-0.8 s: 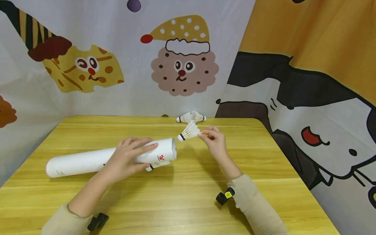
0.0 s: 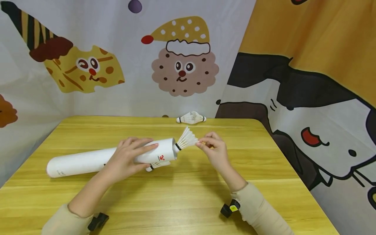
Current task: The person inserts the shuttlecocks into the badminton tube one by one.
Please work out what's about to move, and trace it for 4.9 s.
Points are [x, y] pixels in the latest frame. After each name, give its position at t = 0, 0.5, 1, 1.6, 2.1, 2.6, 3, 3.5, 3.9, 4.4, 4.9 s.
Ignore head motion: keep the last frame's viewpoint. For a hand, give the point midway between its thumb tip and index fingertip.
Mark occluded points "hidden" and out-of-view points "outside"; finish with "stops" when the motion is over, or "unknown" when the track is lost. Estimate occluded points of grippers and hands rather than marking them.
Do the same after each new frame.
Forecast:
white feather shuttlecock: [186, 140] [181, 144] [178, 144] [175, 146] [173, 146] hidden hidden hidden hidden hidden hidden
right hand: [198, 143] [192, 149] [185, 153] [177, 154] [174, 153] [174, 155] [175, 152] [185, 139] [191, 128] [193, 121] [191, 119]

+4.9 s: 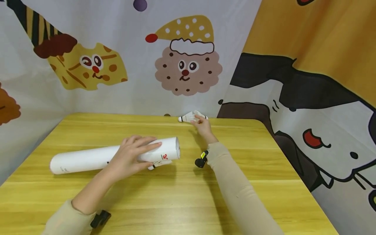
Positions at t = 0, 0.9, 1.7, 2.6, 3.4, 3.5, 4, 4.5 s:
white feather shuttlecock: [187, 117] [187, 119] [186, 121] [188, 121] [196, 125] [196, 129] [195, 138] [189, 145]
right hand: [193, 118] [190, 124] [190, 125] [195, 122] [205, 128] [205, 131] [204, 141] [197, 149]

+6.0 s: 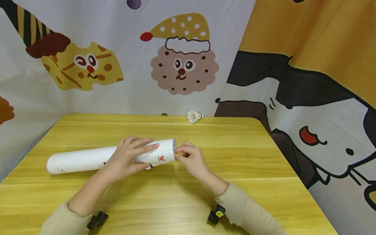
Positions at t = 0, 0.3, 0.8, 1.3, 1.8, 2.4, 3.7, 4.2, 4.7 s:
right hand: [174, 156] [173, 155] [170, 155] [173, 155] [178, 149] [188, 131] [198, 116] stops

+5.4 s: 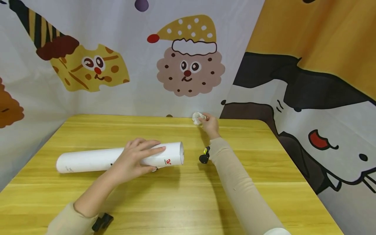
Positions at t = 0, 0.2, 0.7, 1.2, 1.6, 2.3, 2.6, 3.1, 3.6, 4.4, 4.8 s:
white feather shuttlecock: [199, 118] [199, 118] [199, 118] [199, 118] [198, 118] [202, 119] [203, 120] [203, 120] [203, 120] [203, 120] [207, 124]
right hand: [202, 116] [202, 116] [203, 118] [203, 118] [202, 116] [206, 121] [208, 123] [209, 122] [207, 121] [209, 121] [214, 121]

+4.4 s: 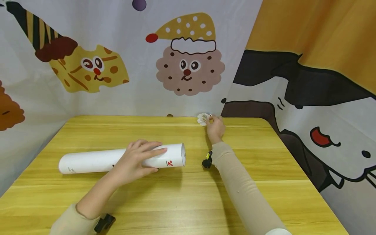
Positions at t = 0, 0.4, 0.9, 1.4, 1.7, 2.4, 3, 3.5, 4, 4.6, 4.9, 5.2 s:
white badminton tube: [122, 160] [122, 160] [122, 161] [122, 161] [122, 161] [122, 160] [121, 160] [122, 160] [121, 160] [115, 156] [111, 154] [109, 150]
white feather shuttlecock: [204, 119] [207, 123] [209, 124] [209, 127] [208, 134] [191, 156] [186, 156] [184, 156] hidden hidden hidden hidden
left hand: [162, 161] [162, 161] [163, 162] [163, 162] [163, 162] [163, 162] [162, 162] [162, 161] [162, 161] [155, 154] [151, 149] [149, 142]
right hand: [209, 120] [215, 120] [216, 118] [218, 121] [218, 127] [196, 147] [187, 147] [182, 149] [180, 148] [188, 141] [188, 147] [187, 155]

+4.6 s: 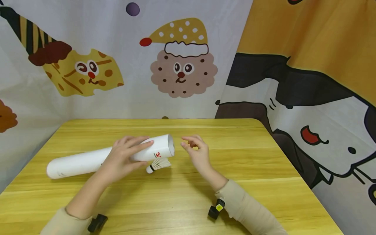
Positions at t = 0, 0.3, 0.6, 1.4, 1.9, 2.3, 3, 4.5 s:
white badminton tube: [110, 158] [106, 156] [104, 152] [101, 149] [101, 150] [101, 150] [105, 152] [113, 152]
white feather shuttlecock: [159, 164] [159, 164] [159, 164] [159, 163] [159, 162] [170, 154] [185, 132] hidden
left hand: [150, 155] [146, 150] [144, 143] [141, 139] [141, 140] [142, 141] [145, 144] [152, 149]
right hand: [182, 142] [183, 148] [182, 155] [168, 166] [170, 166] [180, 160] [193, 140] [170, 146]

